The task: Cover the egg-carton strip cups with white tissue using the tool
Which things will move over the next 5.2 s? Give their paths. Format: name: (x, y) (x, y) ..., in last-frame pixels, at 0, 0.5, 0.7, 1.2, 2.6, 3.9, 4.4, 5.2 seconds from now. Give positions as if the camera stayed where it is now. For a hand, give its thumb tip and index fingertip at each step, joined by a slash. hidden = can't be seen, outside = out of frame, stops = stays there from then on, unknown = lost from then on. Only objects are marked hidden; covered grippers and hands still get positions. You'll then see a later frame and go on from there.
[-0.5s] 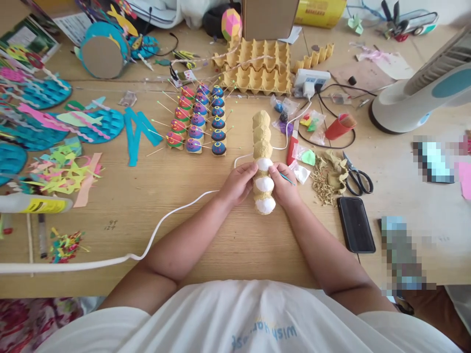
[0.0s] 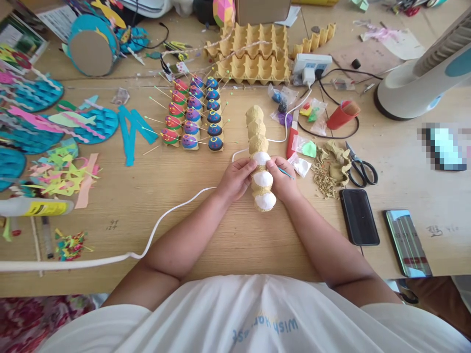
left hand: (262, 155)/(257, 166) (258, 155)/(251, 167) (257, 155)/(252, 166) (258, 159)/(253, 164) (251, 149)/(257, 161) (250, 150)/(258, 156) (251, 151)/(258, 162) (254, 151)/(259, 160)
right hand: (267, 159)/(267, 170) (263, 164)/(263, 168) (263, 163)/(262, 168) (262, 165)/(264, 170) stops

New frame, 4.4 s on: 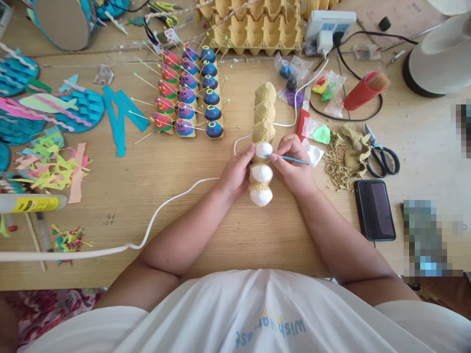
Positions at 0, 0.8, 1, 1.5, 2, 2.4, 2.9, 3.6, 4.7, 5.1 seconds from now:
thin blue sculpting tool: (288, 159) (289, 159) (289, 160) (289, 159) (290, 160) (287, 160) (321, 155) (358, 236) (300, 167) (300, 168)
right hand: (269, 156)/(276, 158) (269, 157)/(277, 160) (269, 156)/(278, 160) (270, 158)/(278, 161) (271, 157)/(277, 159) (268, 158)/(276, 160) (312, 134)/(303, 141) (349, 219)/(355, 215) (285, 160)/(287, 159) (280, 162)/(284, 162)

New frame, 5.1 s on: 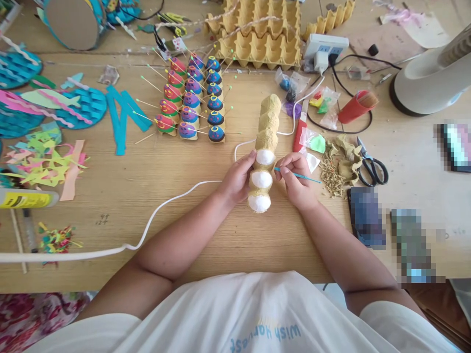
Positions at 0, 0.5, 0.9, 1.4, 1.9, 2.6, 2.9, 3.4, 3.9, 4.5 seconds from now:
left hand: (258, 143)/(265, 159) (256, 144)/(264, 157) (255, 142)/(265, 158) (260, 146)/(266, 162) (263, 148)/(267, 165) (261, 145)/(268, 162) (260, 146)/(266, 161) (261, 146)/(263, 161) (265, 149)/(266, 162) (258, 143)/(267, 160)

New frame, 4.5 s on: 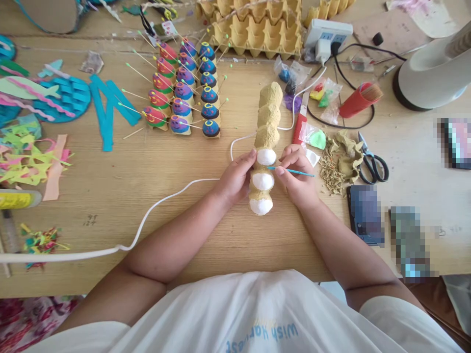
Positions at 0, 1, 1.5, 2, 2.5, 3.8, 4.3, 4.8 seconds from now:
left hand: (256, 138)/(264, 156) (259, 142)/(262, 159) (261, 142)/(265, 160) (262, 143)/(265, 161) (264, 146)/(268, 160) (261, 143)/(267, 159) stops

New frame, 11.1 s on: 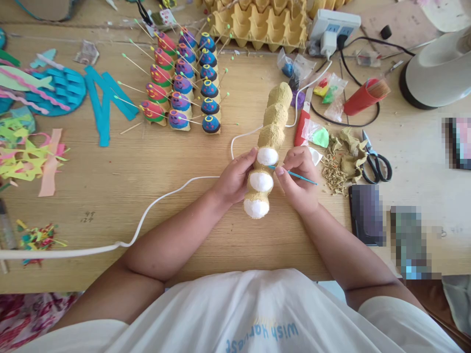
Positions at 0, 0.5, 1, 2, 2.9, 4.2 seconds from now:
thin blue sculpting tool: (293, 174) (307, 166) (305, 168) (298, 162) stops
left hand: (253, 139)/(264, 154) (254, 139)/(263, 154) (257, 137)/(265, 154) (261, 144)/(267, 160) stops
right hand: (277, 167)/(283, 173) (293, 157)/(294, 162) (288, 160)/(291, 158) (287, 160)/(290, 166) stops

